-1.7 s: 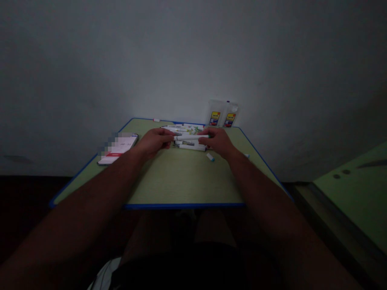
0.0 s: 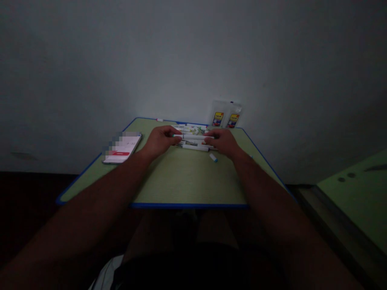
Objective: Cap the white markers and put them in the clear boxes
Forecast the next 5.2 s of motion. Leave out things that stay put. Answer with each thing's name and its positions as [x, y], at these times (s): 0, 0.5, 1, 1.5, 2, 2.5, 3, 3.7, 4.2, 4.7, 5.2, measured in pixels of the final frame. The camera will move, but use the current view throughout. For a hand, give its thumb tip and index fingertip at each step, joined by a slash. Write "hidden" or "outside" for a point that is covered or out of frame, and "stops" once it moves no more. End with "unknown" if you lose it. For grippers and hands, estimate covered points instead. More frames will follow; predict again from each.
white marker with green ends: [193, 137] [193, 137] [195, 136] [198, 135] [194, 135] [190, 135] [192, 132] [217, 123] [242, 100] [239, 107] [237, 112]
right hand: [205, 139]/[203, 137] [204, 141]/[203, 138] [206, 138]/[203, 136] [207, 138]/[205, 134] [203, 137]/[203, 134] [200, 140]/[199, 133] [207, 131]/[209, 129] [231, 117]/[232, 116] [261, 90]/[264, 87] unknown

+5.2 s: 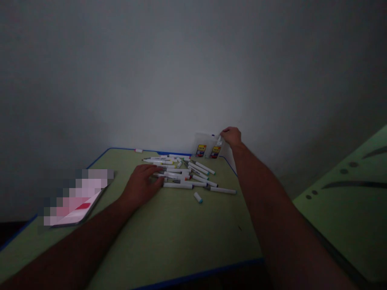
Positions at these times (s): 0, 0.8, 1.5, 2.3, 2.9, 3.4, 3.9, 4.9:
white marker with light blue ends: [221, 190] [221, 190] [221, 190] [221, 190] [221, 190] [221, 190] [221, 190] [228, 194]
left hand: [163, 177]/[165, 170] [162, 177]/[163, 170] [162, 176]/[162, 169] [161, 176]/[163, 169] [159, 175]/[159, 173] [152, 171]/[150, 176] [148, 172]/[148, 173] [141, 169]/[145, 162]
right hand: [222, 134]/[222, 133] [216, 137]/[215, 135] [217, 138]/[214, 135] [221, 136]/[217, 133] [205, 150]/[206, 157] [203, 171]/[202, 173] [209, 170]/[206, 169] [222, 189]/[222, 185]

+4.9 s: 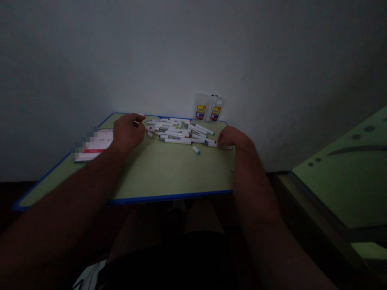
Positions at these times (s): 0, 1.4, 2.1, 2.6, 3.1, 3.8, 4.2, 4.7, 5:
white marker with light blue ends: [223, 147] [204, 138] [202, 138] [199, 138] [197, 136] [197, 136] stops
white marker cap with light blue tip: [196, 150] [197, 151] [182, 152] [176, 146] [171, 140] [168, 135] [168, 137] stops
left hand: [141, 125]/[145, 120] [191, 162]/[202, 151] [180, 152]/[186, 152] [176, 148]/[179, 144] [172, 142]/[176, 139] [170, 139]/[173, 135] [170, 139]/[174, 135] [171, 137]/[173, 136] [173, 137]/[171, 137]
right hand: [219, 147]/[219, 144] [198, 135]/[201, 132] [196, 136]/[199, 133] [193, 135]/[196, 133] [194, 131]/[195, 135] [192, 131]/[195, 133] stops

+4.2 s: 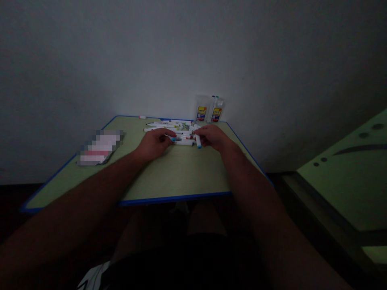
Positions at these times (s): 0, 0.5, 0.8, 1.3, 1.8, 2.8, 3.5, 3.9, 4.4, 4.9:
white marker cap with light blue tip: [170, 139] [172, 140] [170, 141] [167, 141] [167, 140] [166, 139] [165, 140] [165, 139] [163, 136] [162, 136]
left hand: [172, 140]/[175, 136] [173, 138]/[175, 138] [174, 139]/[172, 138] [171, 138]/[169, 135] [169, 137]/[168, 133] [168, 136]/[167, 131] [167, 136]/[166, 133] [166, 136]/[166, 132] [164, 134]/[163, 131] [163, 135]/[162, 130]

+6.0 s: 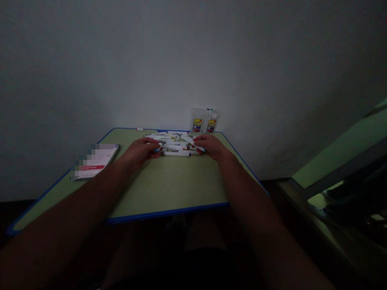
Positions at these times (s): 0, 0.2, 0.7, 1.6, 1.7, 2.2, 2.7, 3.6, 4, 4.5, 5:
white marker with light blue ends: [193, 143] [192, 142] [191, 144] [190, 145] [190, 145] [188, 147] [186, 147] [184, 147] [181, 144] stops
white marker cap with light blue tip: [158, 148] [159, 148] [161, 148] [165, 149] [165, 149] [165, 149] [166, 149] [167, 150] [164, 149] stops
left hand: [161, 146]/[158, 143] [161, 146]/[158, 144] [161, 147]/[160, 144] [163, 149]/[163, 146] stops
right hand: [193, 144]/[194, 141] [195, 143]/[195, 141] [193, 145]/[195, 143] [191, 145]/[195, 144] [191, 144]/[195, 144] [190, 145]/[193, 145] [190, 145]/[192, 145] [188, 148]/[190, 144] [187, 148]/[187, 141] stops

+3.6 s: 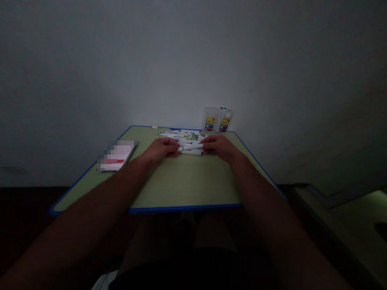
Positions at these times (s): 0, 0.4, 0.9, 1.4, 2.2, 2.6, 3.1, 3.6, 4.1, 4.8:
white marker with light blue ends: [197, 146] [194, 143] [192, 143] [192, 144] [192, 142] [190, 142] [188, 140] [190, 142] stops
white marker cap with light blue tip: [180, 148] [177, 147] [176, 147] [176, 147] [179, 142] [177, 139] [172, 138] [175, 142] [174, 143] [174, 145]
left hand: [179, 149]/[178, 146] [177, 147]/[176, 145] [176, 148]/[177, 145] [176, 147]/[177, 145] [183, 147]/[182, 139] [181, 144]/[180, 137] [176, 142]/[175, 137] [178, 145]/[178, 140] [176, 147]/[176, 143] [176, 149]/[176, 146]

